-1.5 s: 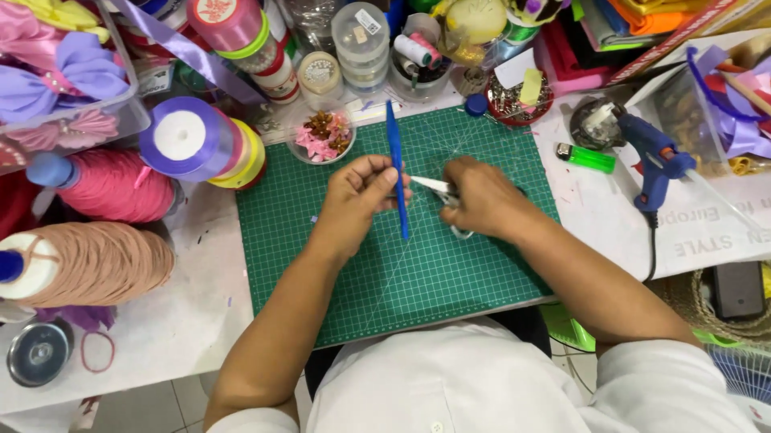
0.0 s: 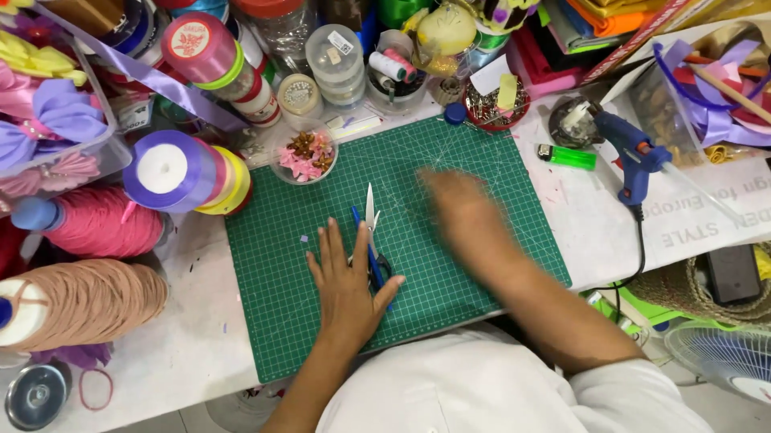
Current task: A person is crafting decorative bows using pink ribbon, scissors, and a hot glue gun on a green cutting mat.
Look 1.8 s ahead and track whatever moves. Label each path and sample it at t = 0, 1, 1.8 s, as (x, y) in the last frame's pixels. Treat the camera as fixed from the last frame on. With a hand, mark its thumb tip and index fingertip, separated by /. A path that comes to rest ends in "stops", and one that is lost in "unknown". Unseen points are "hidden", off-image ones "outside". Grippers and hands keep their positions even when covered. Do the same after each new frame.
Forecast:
scissors: (372, 238) (372, 238) (304, 233)
blue ribbon piece: (369, 253) (311, 230) (286, 248)
green lighter: (567, 156) (359, 254) (339, 269)
left hand: (405, 281)/(361, 227) (360, 276)/(335, 224) (355, 271)/(346, 243)
right hand: (435, 204)/(432, 182) (355, 233)/(350, 216) (473, 153)/(472, 145)

